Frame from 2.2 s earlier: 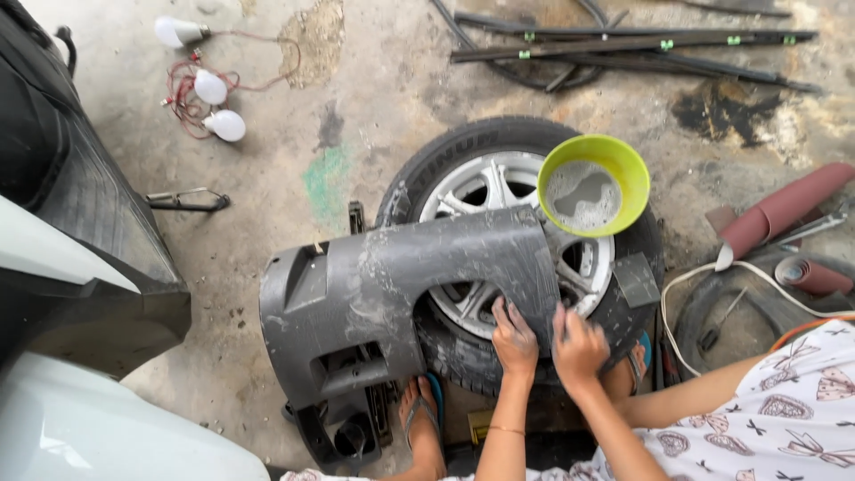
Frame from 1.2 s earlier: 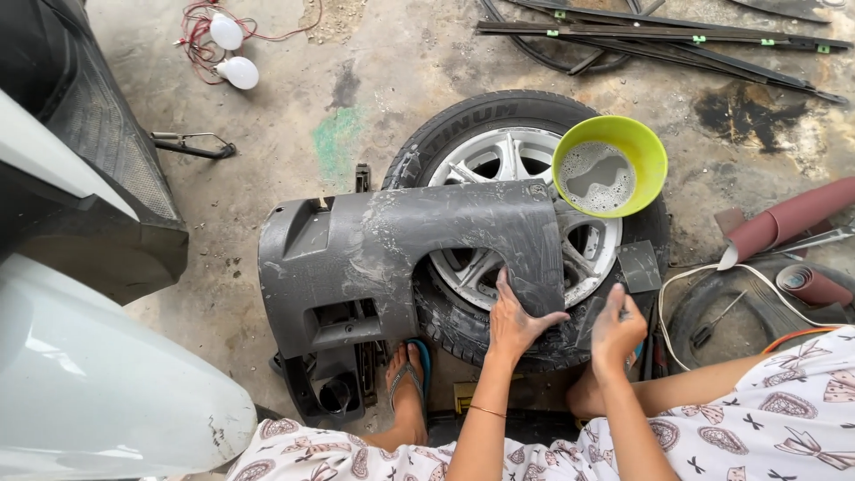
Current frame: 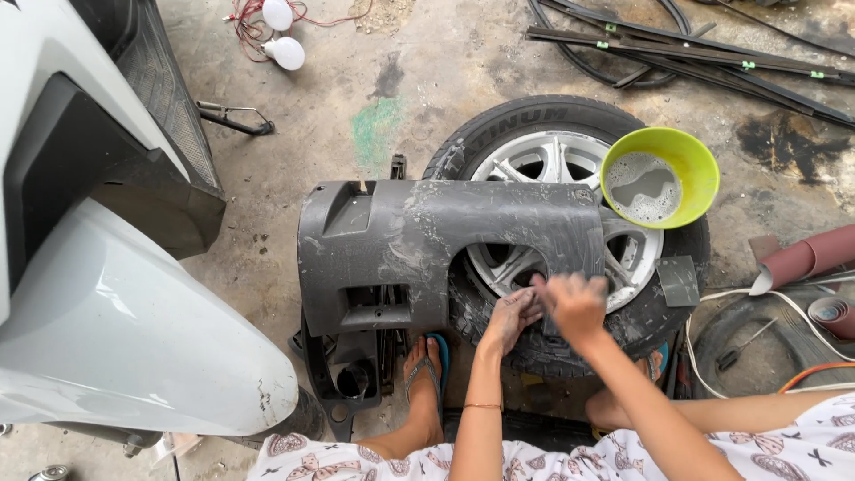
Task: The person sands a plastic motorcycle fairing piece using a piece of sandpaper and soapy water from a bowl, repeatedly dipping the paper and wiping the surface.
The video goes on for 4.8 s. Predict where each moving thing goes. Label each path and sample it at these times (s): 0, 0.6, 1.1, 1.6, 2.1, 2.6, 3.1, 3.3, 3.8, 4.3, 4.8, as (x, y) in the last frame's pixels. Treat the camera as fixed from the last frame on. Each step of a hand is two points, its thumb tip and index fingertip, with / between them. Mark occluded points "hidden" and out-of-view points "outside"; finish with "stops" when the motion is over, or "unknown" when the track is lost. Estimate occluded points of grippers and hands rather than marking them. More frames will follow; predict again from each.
small dark grey sandpaper piece: (568, 289) (592, 261) (549, 318) (544, 318) (526, 287) (532, 298) (541, 316) (542, 299) (547, 277) (561, 270) (565, 276)
left hand: (531, 292)/(542, 286) (570, 285)/(543, 260) (561, 316)/(539, 324) (550, 322)/(538, 342) (536, 275)/(527, 298) (538, 302)/(509, 293) (546, 326)/(537, 301) (548, 317)/(537, 286) (550, 289)/(542, 266) (557, 282)/(555, 260) (557, 287)/(562, 263)
right hand: (538, 280)/(557, 298) (590, 232)/(578, 256) (598, 258)/(611, 253) (589, 262)/(596, 261) (594, 257)/(594, 260) (587, 262)/(586, 262) (588, 261)/(596, 262) (591, 263)/(598, 263) (588, 265)/(588, 290) (590, 264)/(592, 268) (590, 265)/(590, 271)

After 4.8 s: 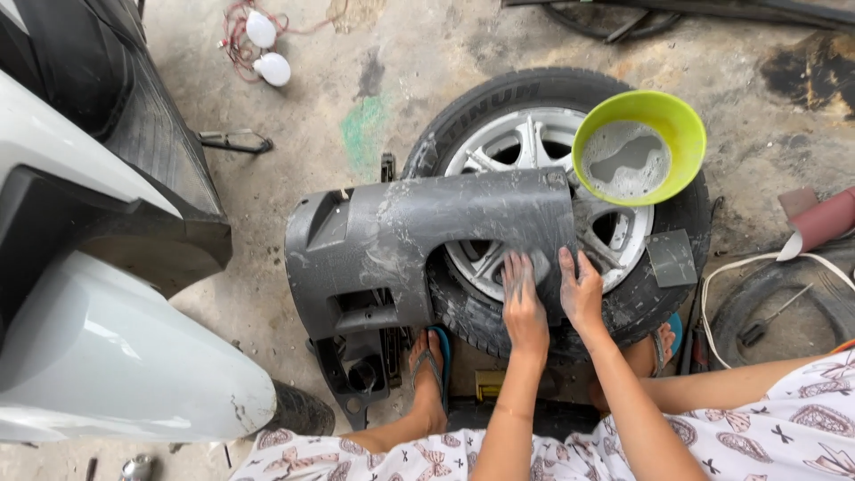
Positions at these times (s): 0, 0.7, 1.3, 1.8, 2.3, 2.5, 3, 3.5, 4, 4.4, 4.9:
small dark grey sandpaper piece: (533, 267) (550, 292) (562, 276) (558, 298) (550, 305) (561, 296) (551, 306) (541, 310) (569, 288) (564, 299) (563, 289)
left hand: (527, 279)/(527, 256) (550, 305)/(542, 298) (538, 242)/(519, 243) (539, 242)/(518, 241) (536, 242)/(516, 242) (536, 245)/(516, 247) (535, 246)/(513, 246) (532, 242)/(513, 245) (534, 244)/(517, 248) stops
right hand: (565, 252)/(574, 254) (561, 289)/(563, 291) (534, 275)/(557, 283) (533, 295)/(550, 304) (532, 305)/(544, 315) (533, 295)/(548, 307) (528, 301)/(540, 314) (513, 308)/(528, 317) (545, 278)/(560, 291) (543, 290)/(557, 303) (539, 279)/(552, 295)

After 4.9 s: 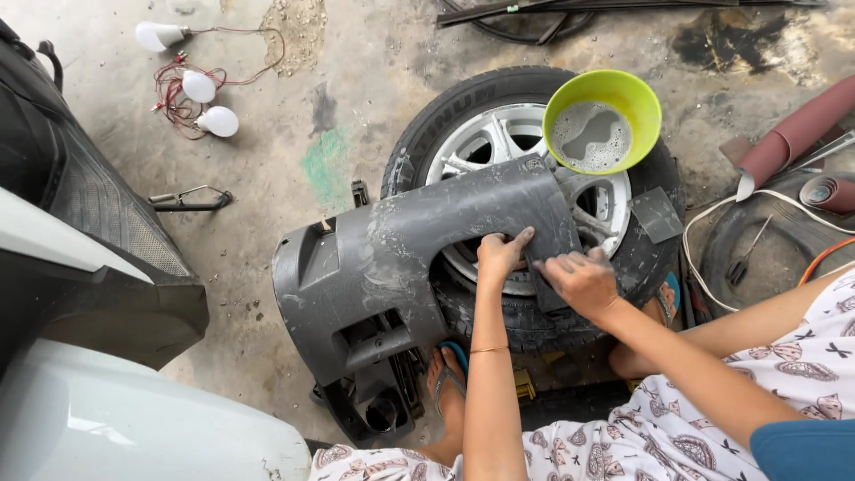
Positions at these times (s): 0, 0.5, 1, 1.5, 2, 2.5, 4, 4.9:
small dark grey sandpaper piece: (566, 266) (562, 281) (587, 223) (570, 249) (563, 255) (563, 262) (561, 280) (552, 281)
left hand: (531, 230)/(512, 242) (530, 229)/(512, 241) (558, 287)/(523, 250) (529, 264)/(532, 265) (525, 282)/(528, 276) (532, 278)/(525, 269) (529, 241)/(512, 243) (532, 240)/(511, 243)
right hand: (541, 263)/(557, 275) (536, 280)/(544, 288) (578, 219)/(576, 232) (540, 245)/(560, 260) (538, 259)/(555, 264) (536, 267)/(557, 278) (538, 292)/(547, 292) (535, 285)/(538, 294)

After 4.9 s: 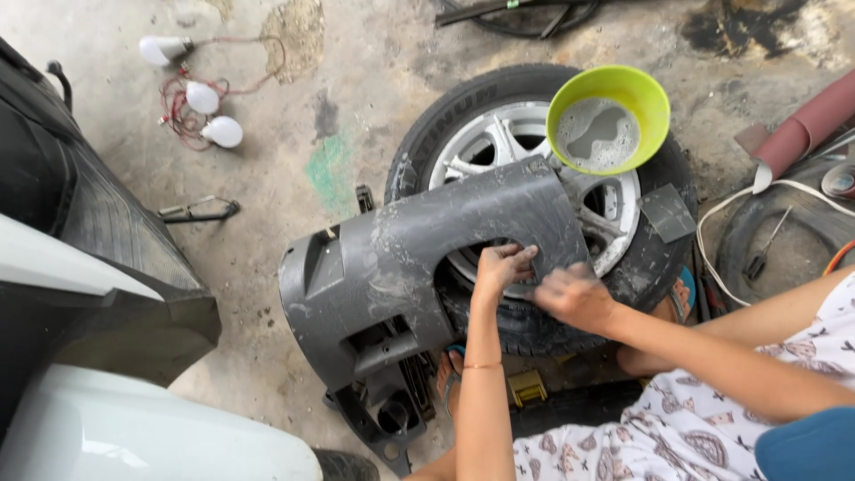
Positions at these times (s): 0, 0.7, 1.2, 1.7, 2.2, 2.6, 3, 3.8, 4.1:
small dark grey sandpaper piece: (561, 286) (566, 278) (566, 292) (569, 291) (563, 297) (560, 289) (576, 273) (593, 259) (572, 277)
left hand: (538, 246)/(518, 248) (536, 254)/(520, 254) (539, 247)/(521, 249) (540, 247)/(522, 248) (538, 247)/(519, 248) (537, 247)/(522, 247) (538, 247)/(525, 247) (532, 265)/(533, 265) (535, 266)/(534, 272)
right hand: (543, 291)/(547, 299) (546, 286)/(557, 290) (544, 298)/(555, 303) (548, 303)/(558, 303) (540, 305)/(548, 307) (549, 287)/(560, 295) (552, 271)/(564, 280) (579, 243)/(595, 268) (555, 272)/(566, 286)

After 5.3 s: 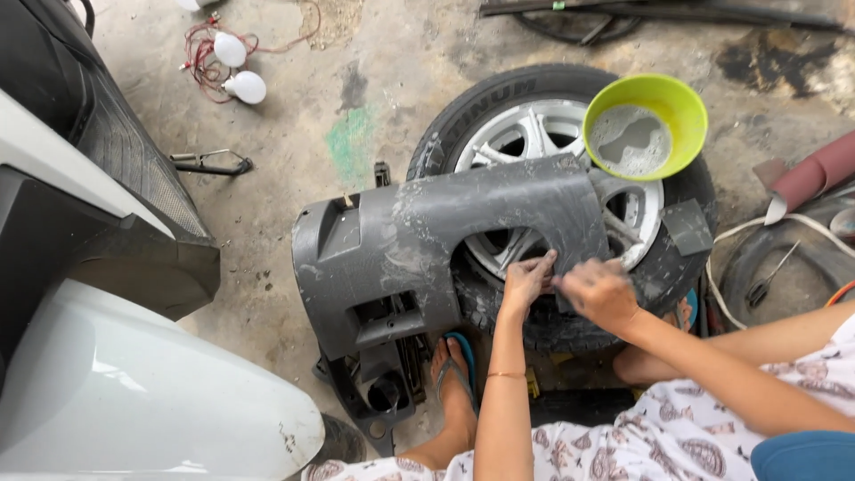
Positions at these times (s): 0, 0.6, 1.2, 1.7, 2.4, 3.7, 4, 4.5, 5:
small dark grey sandpaper piece: (585, 281) (590, 281) (597, 282) (571, 286) (633, 244) (631, 246) (633, 246) (639, 245) (631, 249)
left hand: (555, 257)/(552, 265) (554, 250)/(553, 262) (558, 249)/(556, 259) (551, 255)/(550, 263) (586, 307)/(557, 263) (641, 287)/(599, 249) (606, 225)/(558, 203) (604, 250)/(567, 222) (638, 247)/(610, 212)
right hand: (565, 282)/(578, 291) (568, 285)/(579, 293) (574, 284)/(588, 294) (554, 290)/(558, 297) (631, 225)/(625, 234) (630, 219)/(619, 241) (631, 220)/(621, 242) (638, 218)/(628, 240) (631, 219)/(622, 240)

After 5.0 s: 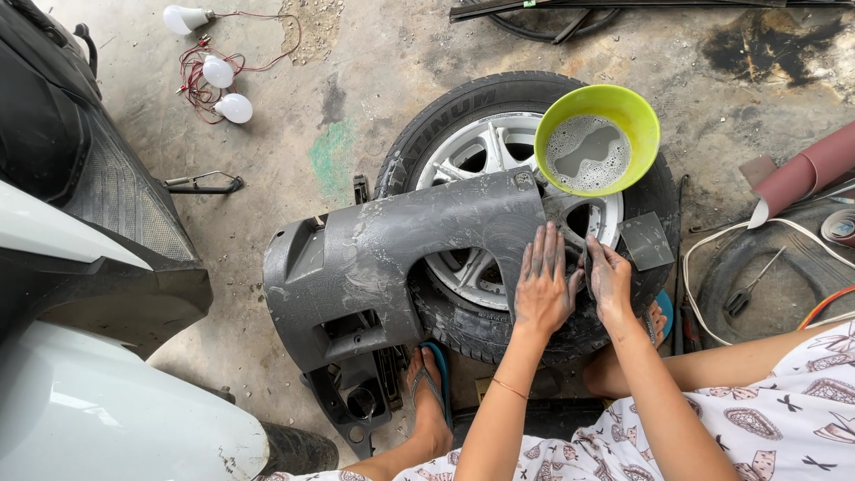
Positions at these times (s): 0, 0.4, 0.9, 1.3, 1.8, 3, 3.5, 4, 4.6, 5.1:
small dark grey sandpaper piece: (589, 267) (593, 267) (588, 268) (544, 274) (503, 245) (532, 242) (520, 238) (523, 262) (515, 277) (513, 245)
left hand: (584, 270)/(561, 233) (578, 300)/(544, 264) (562, 309)/(515, 281) (534, 317)/(498, 278) (528, 313)/(506, 282) (530, 313)/(506, 281) (534, 311)/(512, 283) (528, 308)/(507, 281) (521, 311)/(513, 293) (534, 317)/(515, 294)
right hand: (590, 236)/(581, 257) (594, 237)/(584, 258) (597, 244)/(583, 259) (514, 273)/(537, 284) (475, 248)/(493, 252) (536, 222)/(546, 238) (488, 232)/(515, 247) (492, 263)/(513, 266) (486, 275)/(504, 285) (484, 238)/(502, 251)

